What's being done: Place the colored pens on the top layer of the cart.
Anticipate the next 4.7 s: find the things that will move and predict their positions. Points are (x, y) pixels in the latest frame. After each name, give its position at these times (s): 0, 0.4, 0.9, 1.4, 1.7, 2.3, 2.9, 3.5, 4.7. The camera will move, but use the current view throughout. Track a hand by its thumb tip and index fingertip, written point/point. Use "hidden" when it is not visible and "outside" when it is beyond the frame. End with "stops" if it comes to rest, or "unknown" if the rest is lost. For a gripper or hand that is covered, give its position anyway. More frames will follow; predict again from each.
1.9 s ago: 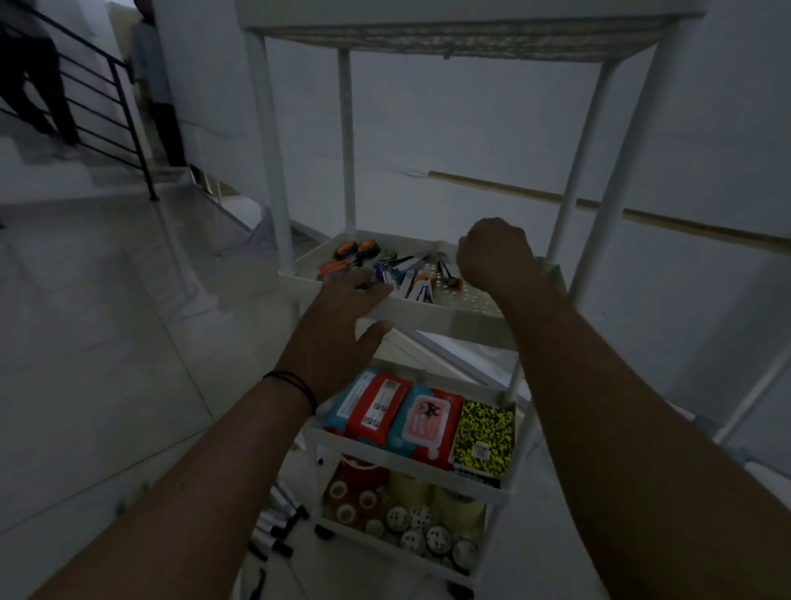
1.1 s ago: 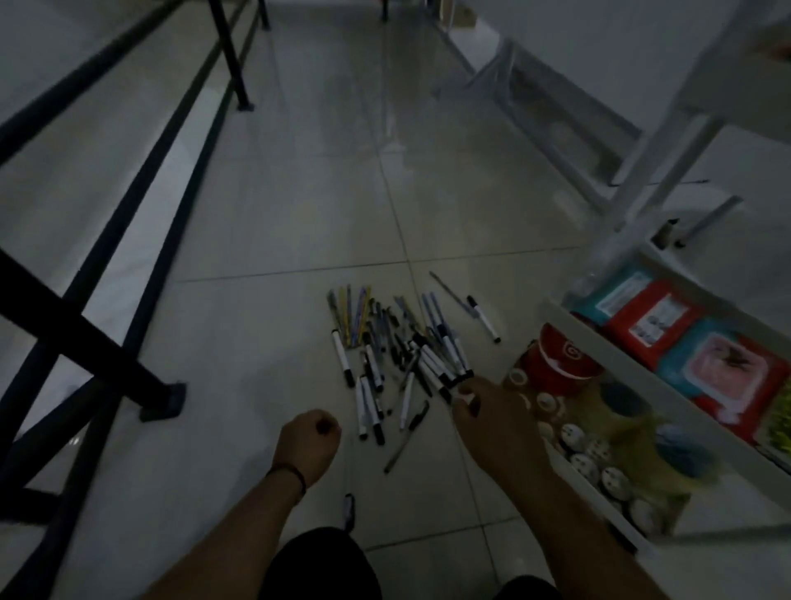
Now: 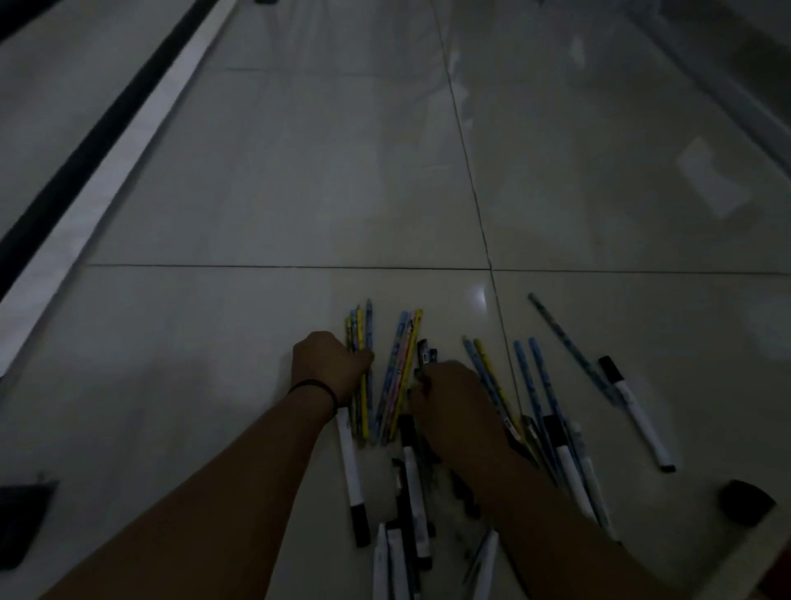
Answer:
bunch of yellow, green and blue colored pens: (360, 369) (356, 371) (354, 372) (353, 357) (330, 380) outside hidden hidden hidden
bunch of pink, blue and yellow colored pens: (399, 375) (397, 365) (391, 373) (400, 373) (432, 417) hidden hidden hidden hidden
left hand: (365, 353)/(348, 369) (368, 354)/(344, 367) (362, 353)/(345, 365) (348, 364)/(341, 356) (344, 356)/(334, 370) outside unknown
right hand: (414, 386)/(408, 409) (396, 357)/(394, 357) (396, 354)/(388, 367) (385, 369)/(394, 376) (422, 392)/(412, 420) unknown

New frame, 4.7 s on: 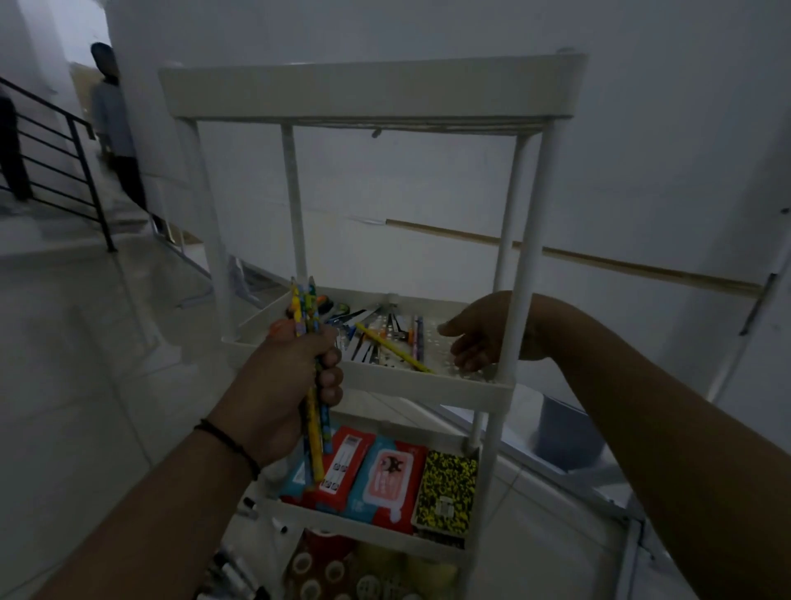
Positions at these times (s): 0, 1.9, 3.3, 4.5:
bunch of yellow, green and blue colored pens: (310, 377) (436, 327) (433, 349) hidden
left hand: (335, 324)/(332, 332) (456, 312)/(448, 316) (421, 336)/(415, 350) outside
right hand: (439, 338)/(450, 349) (480, 320)/(472, 310) (463, 330)/(451, 338) outside

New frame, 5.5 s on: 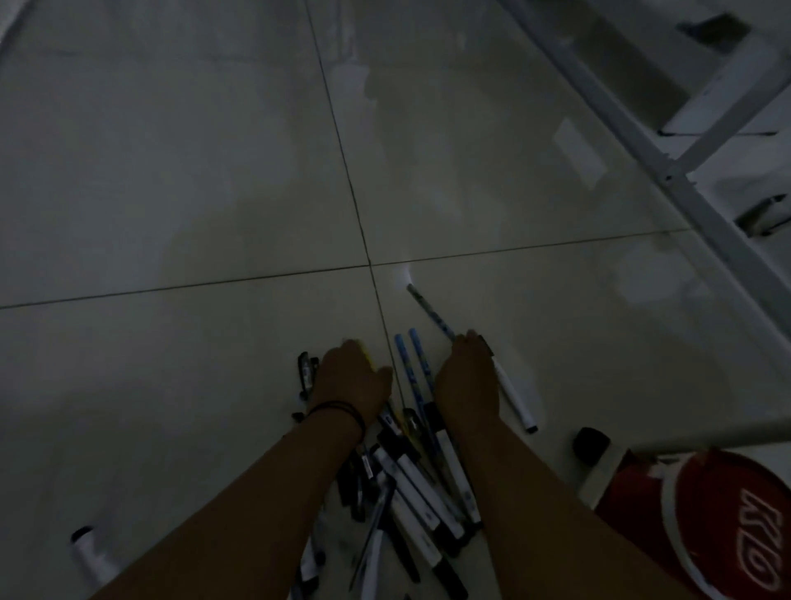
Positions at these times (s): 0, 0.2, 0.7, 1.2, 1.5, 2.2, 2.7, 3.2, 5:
bunch of yellow and blue colored pens: (383, 390) (383, 390) (390, 391) (398, 392) (397, 399) (368, 372) outside hidden hidden
bunch of blue patterned colored pens: (415, 367) (415, 367) (413, 360) (417, 360) (414, 354) (450, 341) outside hidden hidden
left hand: (390, 363)/(360, 361) (390, 364)/(373, 370) (400, 360)/(383, 371) (400, 365)/(392, 371) (396, 368)/(384, 379) (352, 336)/(362, 338) (363, 562)/(406, 578) unknown
right hand: (458, 348)/(468, 328) (459, 357)/(465, 330) (424, 370)/(427, 365) (417, 357)/(418, 364) (409, 350)/(410, 362) (446, 339)/(438, 340) outside/(504, 580) unknown

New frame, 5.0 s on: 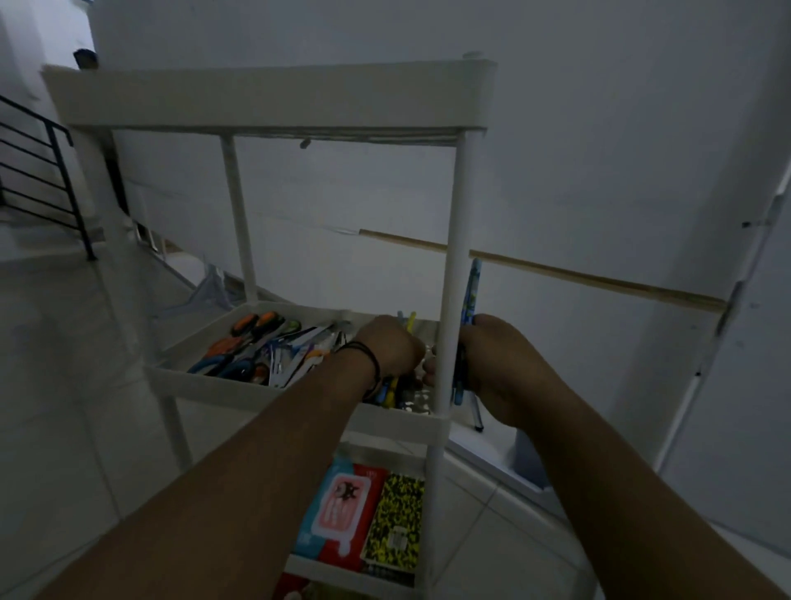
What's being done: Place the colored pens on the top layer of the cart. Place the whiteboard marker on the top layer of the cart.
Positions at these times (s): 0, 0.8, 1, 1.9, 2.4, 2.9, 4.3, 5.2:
bunch of yellow and blue colored pens: (398, 361) (401, 376) (402, 380) (406, 380) (406, 373) (406, 373) (406, 373) hidden
bunch of blue patterned colored pens: (466, 334) (467, 342) (467, 344) (457, 325) (449, 332) (424, 369) (425, 377) hidden

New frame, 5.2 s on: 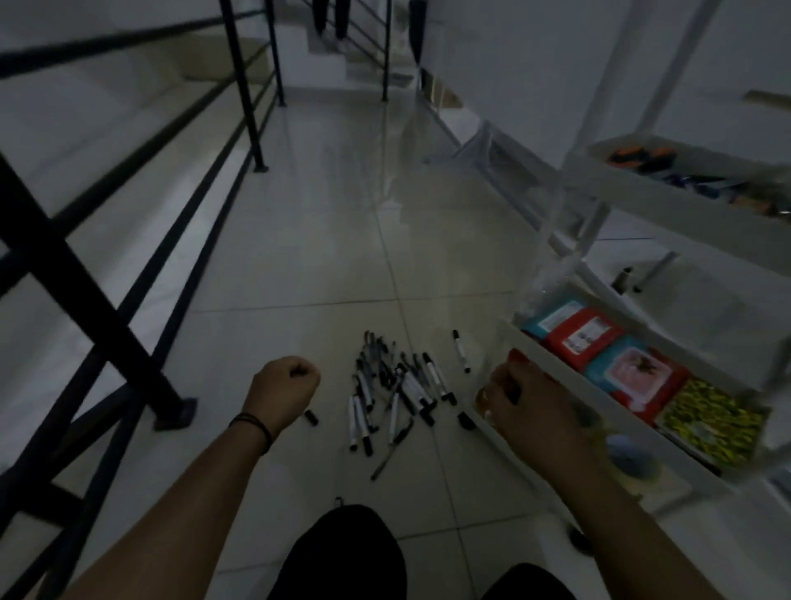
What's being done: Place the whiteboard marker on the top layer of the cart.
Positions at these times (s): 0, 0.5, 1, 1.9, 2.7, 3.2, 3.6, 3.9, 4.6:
bunch of white whiteboard markers with black caps: (358, 423) (358, 423) (358, 423) (344, 410) (341, 413) (354, 401) (374, 339) (373, 279) (429, 233)
bunch of white whiteboard markers with black caps: (415, 393) (415, 393) (415, 393) (403, 396) (418, 397) (412, 398) (418, 355) (416, 295) (490, 228)
left hand: (315, 374)/(320, 384) (310, 398)/(284, 397) (322, 390)/(326, 395) (349, 404)/(346, 408) (346, 401)/(338, 394) (355, 386)/(359, 386) (379, 319)/(375, 321) (386, 261)/(390, 262) (458, 208)/(459, 208)
right hand: (489, 378)/(492, 388) (414, 405)/(419, 413) (420, 406)/(421, 402) (372, 381)/(375, 377) (406, 391)/(409, 382) (404, 386)/(403, 384) (402, 336)/(409, 336) (400, 279)/(393, 281) (472, 191)/(462, 197)

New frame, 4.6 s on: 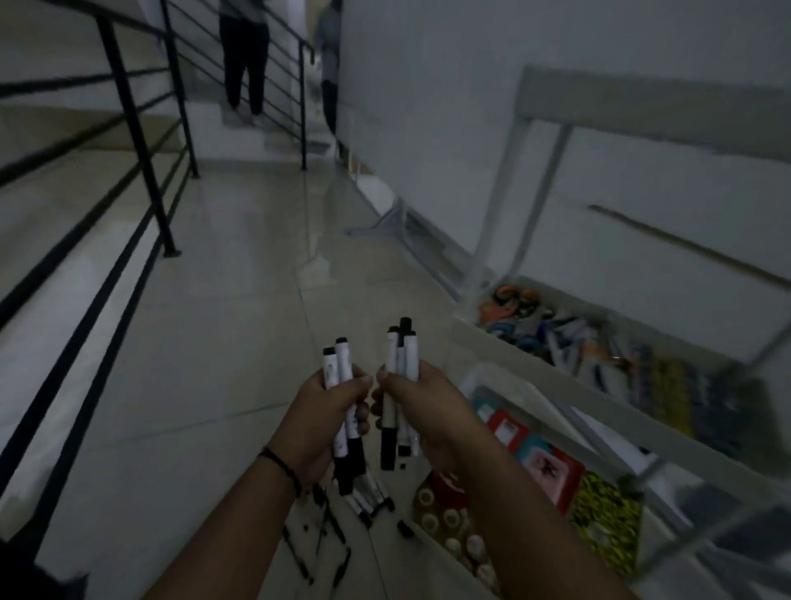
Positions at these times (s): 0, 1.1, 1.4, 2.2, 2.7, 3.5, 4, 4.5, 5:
bunch of white whiteboard markers with black caps: (342, 413) outside outside outside outside outside outside outside hidden
bunch of white whiteboard markers with black caps: (399, 393) outside outside outside outside outside outside outside hidden
left hand: (369, 378)/(368, 384) outside outside outside outside unknown
right hand: (378, 371)/(371, 370) outside outside outside outside outside outside outside outside

